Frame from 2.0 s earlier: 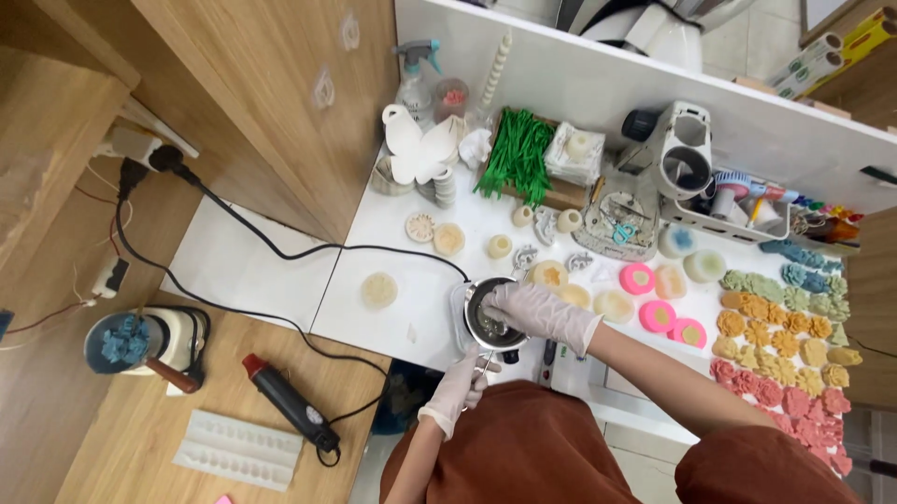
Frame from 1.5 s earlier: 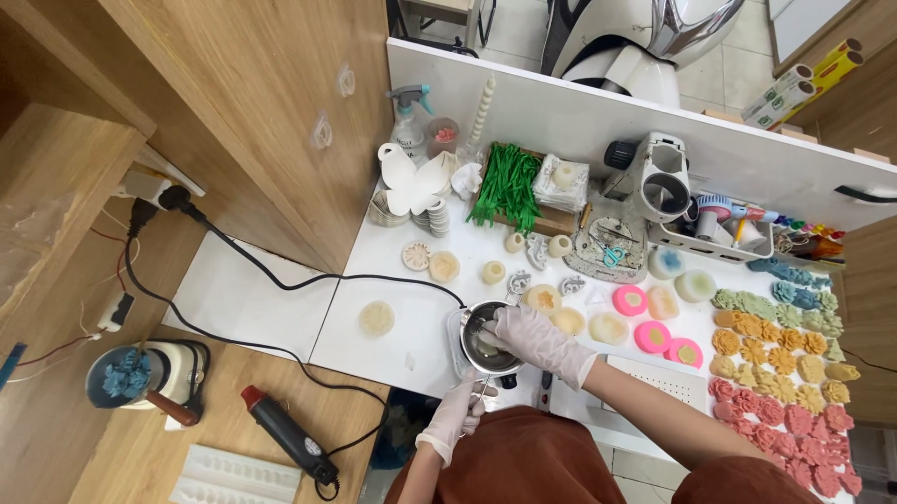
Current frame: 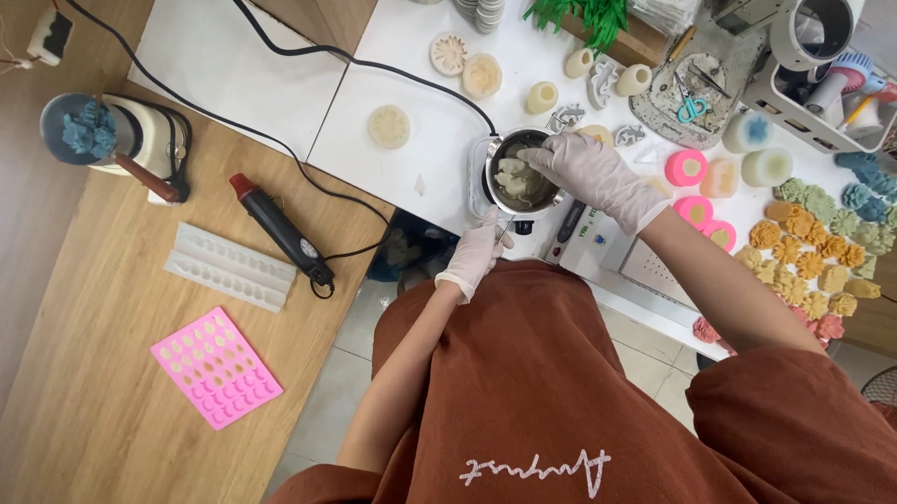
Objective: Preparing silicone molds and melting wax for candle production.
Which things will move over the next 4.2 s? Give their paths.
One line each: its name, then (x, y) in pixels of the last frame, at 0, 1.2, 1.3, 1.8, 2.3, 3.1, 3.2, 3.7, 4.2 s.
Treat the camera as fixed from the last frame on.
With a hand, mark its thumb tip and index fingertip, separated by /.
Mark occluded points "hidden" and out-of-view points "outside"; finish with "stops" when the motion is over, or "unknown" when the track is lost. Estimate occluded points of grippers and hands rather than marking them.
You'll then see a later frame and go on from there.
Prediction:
stainless steel melting pot: (524, 172) (517, 166) (514, 165) (509, 165) (505, 164) (500, 160) (500, 161) (495, 159) (491, 157)
metal spoon: (516, 167) (512, 176) (517, 166) (502, 176) (495, 176) (493, 137) hidden hidden hidden
left hand: (493, 207)/(505, 249) (490, 206)/(503, 246) (488, 206)/(501, 247) (481, 208)/(497, 247) (478, 208)/(494, 246) (475, 207)/(489, 245) stops
right hand: (538, 164)/(528, 154) (542, 152)/(542, 163) (535, 154)/(542, 156) (526, 146)/(533, 152) (513, 150)/(522, 160) (512, 142)/(522, 145) (509, 151)/(518, 146) (503, 141)/(518, 149) (487, 125)/(502, 149)

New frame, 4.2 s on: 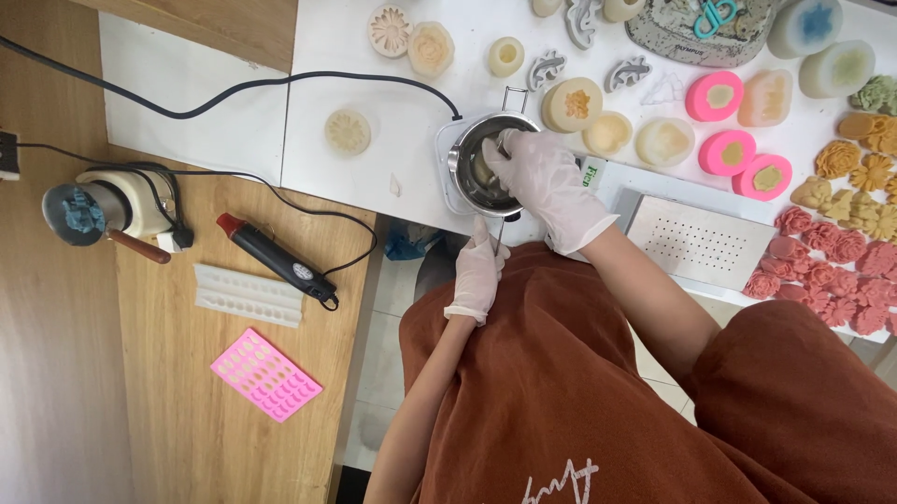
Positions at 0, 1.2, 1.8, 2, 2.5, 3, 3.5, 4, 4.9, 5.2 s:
stainless steel melting pot: (496, 164) (503, 159) (500, 157) (499, 154) (496, 155) (498, 161) (534, 166) (533, 159) (530, 146) (527, 138)
metal spoon: hidden (495, 189) hidden hidden hidden hidden (528, 157) (523, 155) (513, 152) (536, 121)
left hand: (478, 217)/(502, 256) (484, 210)/(506, 249) (482, 209)/(504, 247) (482, 207)/(504, 246) (482, 205)/(505, 242) (485, 204)/(504, 241) (499, 205)/(509, 248) (490, 187)/(482, 236) (489, 184)/(498, 226) (488, 180)/(503, 220)
right hand: (485, 141)/(505, 160) (482, 151)/(501, 172) (475, 146)/(509, 159) (464, 148)/(500, 160) (462, 141)/(500, 149) (469, 112)/(486, 145) (554, 150)/(545, 135) (557, 167)/(522, 166) (553, 161)/(529, 146) (572, 143)/(543, 127)

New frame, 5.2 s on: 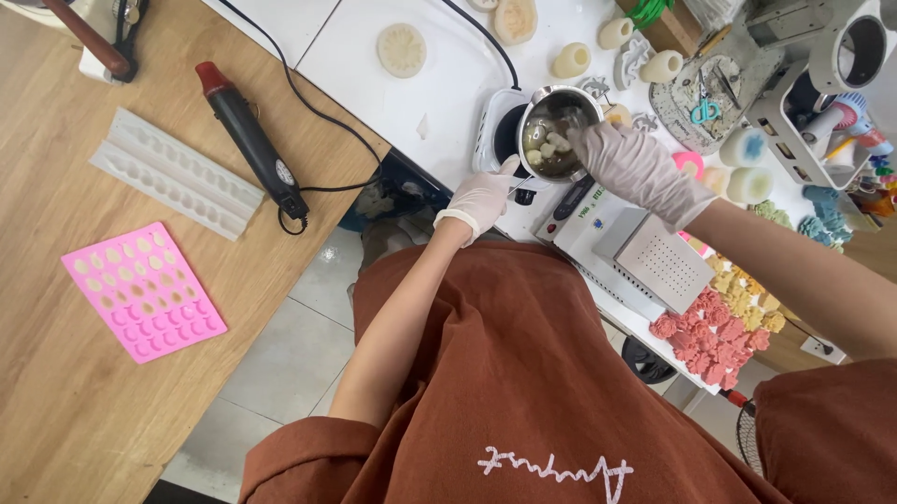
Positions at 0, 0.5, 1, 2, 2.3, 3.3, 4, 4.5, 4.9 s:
metal spoon: (572, 120) (568, 139) (563, 158) (573, 135) (581, 132) (580, 141) (579, 146) (578, 158) (569, 168)
left hand: (515, 158)/(506, 204) (523, 156)/(514, 207) (524, 155)/(521, 195) (520, 158)/(522, 190) (527, 159)/(530, 192) (526, 161)/(522, 199) stops
right hand: (595, 149)/(577, 127) (589, 140)/(570, 119) (595, 154)/(585, 141) (594, 157)/(576, 130) (605, 156)/(585, 130) (599, 126)/(598, 127) (599, 124)/(606, 133) (590, 135)/(603, 142) (582, 141)/(595, 146)

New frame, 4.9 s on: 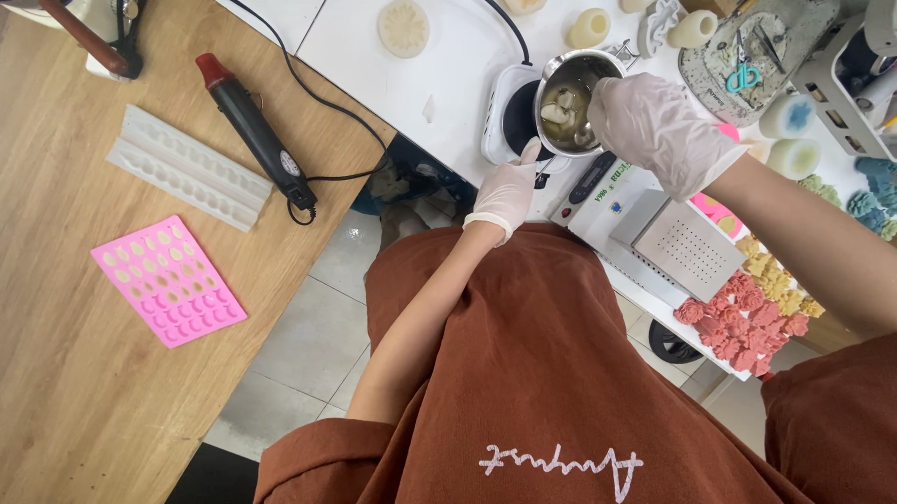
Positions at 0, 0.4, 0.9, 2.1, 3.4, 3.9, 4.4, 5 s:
stainless steel melting pot: (580, 102) (578, 102) (563, 111) (530, 148) (521, 139) stops
metal spoon: (586, 134) (582, 134) (569, 128) (538, 133) (541, 118) (542, 114) (537, 144) (545, 115)
left hand: (537, 140)/(531, 175) (533, 138)/(527, 178) (522, 148)/(518, 187) (489, 221)/(491, 181) (481, 210)/(479, 173) (483, 191)/(477, 199) (487, 177)/(479, 227) (477, 213)/(481, 173)
right hand: (599, 103)/(615, 109) (593, 101)/(611, 107) (581, 109)/(593, 116) (560, 132)/(557, 134) (568, 133)/(557, 124) (561, 144)/(555, 120) stops

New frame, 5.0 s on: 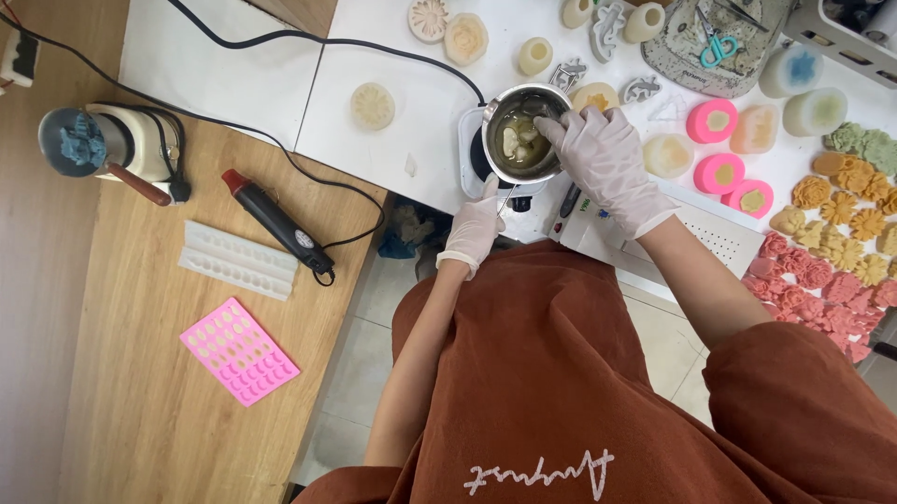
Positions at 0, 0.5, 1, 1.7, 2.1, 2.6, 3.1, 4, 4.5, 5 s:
stainless steel melting pot: (528, 133) (533, 133) (528, 134) (527, 135) (526, 140) (521, 136) (535, 114) (521, 110) stops
metal spoon: (535, 109) (533, 133) (534, 132) (530, 132) (515, 160) (515, 153) (514, 149) (512, 152) (511, 133) (479, 126)
left hand: (495, 217)/(494, 176) (498, 221)/(496, 172) (494, 222)/(492, 173) (490, 220)/(490, 172) (493, 205)/(490, 188) (484, 187)/(471, 194) (501, 194)/(496, 201) (523, 209)/(529, 220) (523, 197)/(534, 205) (501, 148)/(525, 138)
right hand: (562, 140)/(545, 119) (559, 156)/(545, 138) (558, 152)/(538, 128) (548, 151)/(542, 135) (556, 147)/(548, 146) (558, 157)/(543, 150) (547, 180)/(538, 156) (535, 213)/(517, 172) (546, 166)/(540, 138) (531, 154)/(524, 124)

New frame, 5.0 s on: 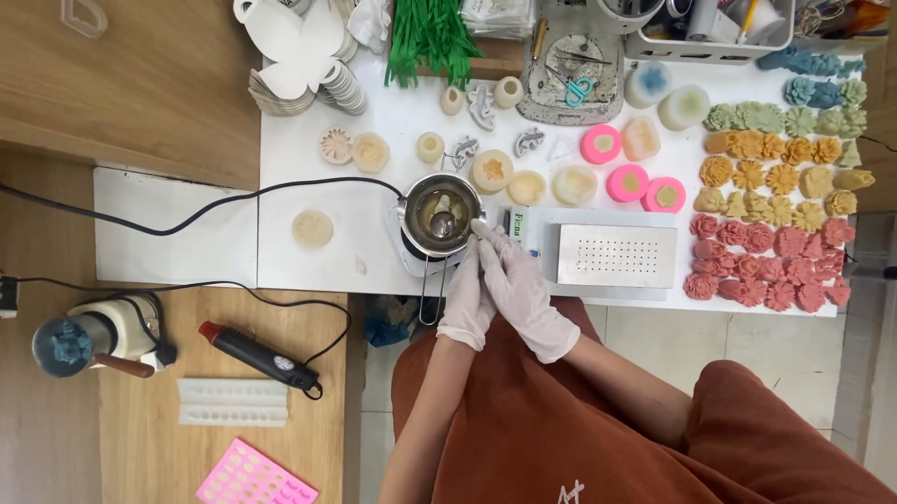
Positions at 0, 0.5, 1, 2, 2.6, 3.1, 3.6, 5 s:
metal spoon: (446, 225) (449, 221) (457, 224) (498, 242) (507, 246) (503, 246) (484, 240) (465, 235)
thin metal pick tool: (587, 57) (587, 57) (624, 61) (470, 275) (470, 279) (464, 278) (477, 272) hidden
left hand: (471, 238)/(492, 226) (470, 243)/(489, 248) (474, 255)/(492, 268) (510, 271)/(524, 281) (514, 276)/(530, 290) (511, 277)/(527, 291) (494, 282)/(497, 296) (475, 264)/(472, 278)
right hand: (487, 245)/(480, 221) (600, 105)/(602, 103) (639, 90)/(653, 80) (531, 255)/(533, 242) (529, 259)/(524, 246) (527, 258)/(528, 250) (531, 251)/(533, 243) (678, 104)/(690, 88)

